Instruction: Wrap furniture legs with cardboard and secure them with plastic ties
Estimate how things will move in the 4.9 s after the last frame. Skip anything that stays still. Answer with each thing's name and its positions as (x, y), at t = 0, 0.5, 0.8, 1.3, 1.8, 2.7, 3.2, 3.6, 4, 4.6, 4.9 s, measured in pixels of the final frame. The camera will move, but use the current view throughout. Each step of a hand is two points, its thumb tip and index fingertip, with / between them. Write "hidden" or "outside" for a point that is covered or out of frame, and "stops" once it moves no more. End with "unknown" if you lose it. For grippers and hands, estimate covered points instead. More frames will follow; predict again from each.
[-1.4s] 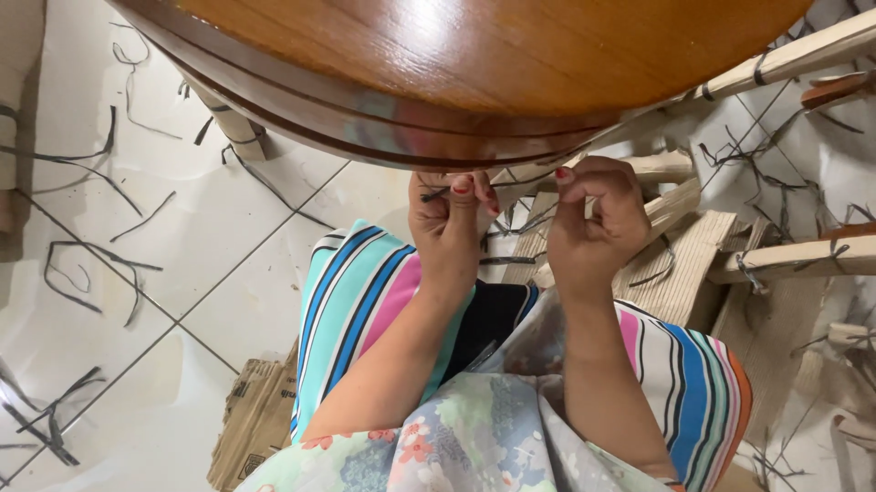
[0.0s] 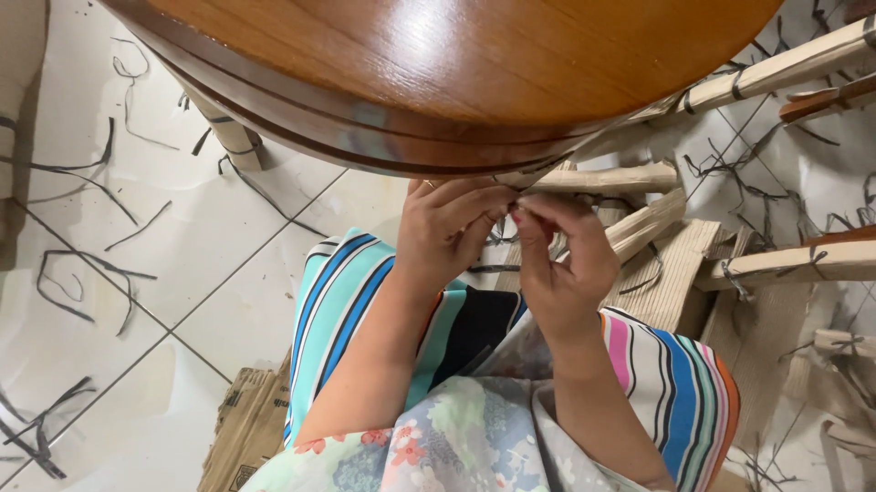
thin black plastic tie: hidden hidden hidden hidden hidden (506, 229) (508, 227) (530, 230) (630, 225) (614, 204) (614, 204)
wide black plastic tie: (493, 268) (493, 268) (493, 268) (493, 268) (493, 268) (493, 268) (493, 268) (493, 268) (493, 268) (509, 259) (590, 235)
left hand: (503, 202)/(512, 200) (501, 192)/(505, 188) (497, 197)/(498, 191) (484, 210)/(498, 179) (499, 195)/(479, 200) (522, 328)/(515, 312) (519, 339)/(508, 333) (529, 328)/(512, 310) (541, 350)/(524, 332) (532, 357)/(504, 349) (550, 339)/(525, 322)
right hand: (523, 209)/(531, 205) (518, 210)/(520, 204) (516, 202)/(521, 202) (521, 197)/(517, 199) (514, 210)/(520, 197) (564, 278)/(564, 268) (514, 242)/(510, 226) (534, 238)/(538, 237) (633, 233)/(632, 226) (524, 260)/(528, 259) (576, 210)/(575, 209)

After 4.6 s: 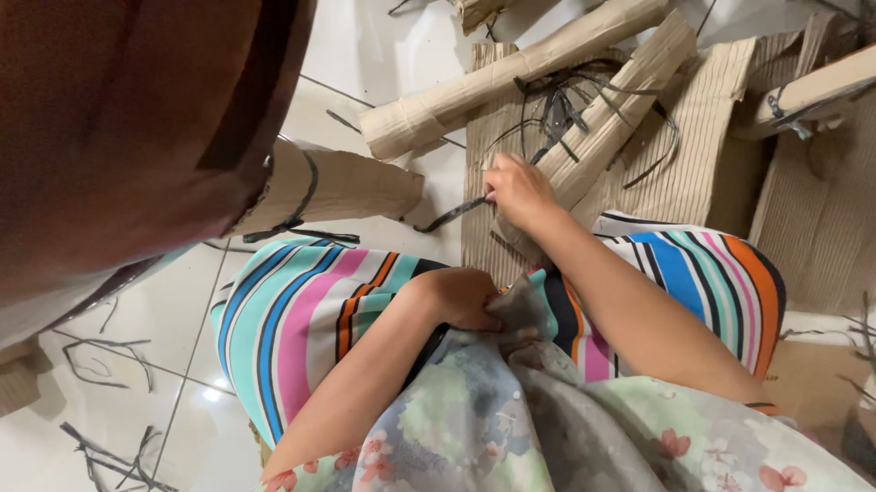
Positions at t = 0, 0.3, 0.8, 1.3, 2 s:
wide black plastic tie: (465, 208) (521, 170) (527, 174) (489, 219) (436, 132)
left hand: (503, 323)/(475, 318) (504, 310)/(483, 289) (507, 239)/(485, 153) (470, 199)/(469, 219) (395, 206)/(333, 172)
right hand: (490, 197)/(494, 195) (505, 134)/(505, 132) (549, 132)/(546, 125) (521, 225)/(524, 223) (472, 161)/(474, 168)

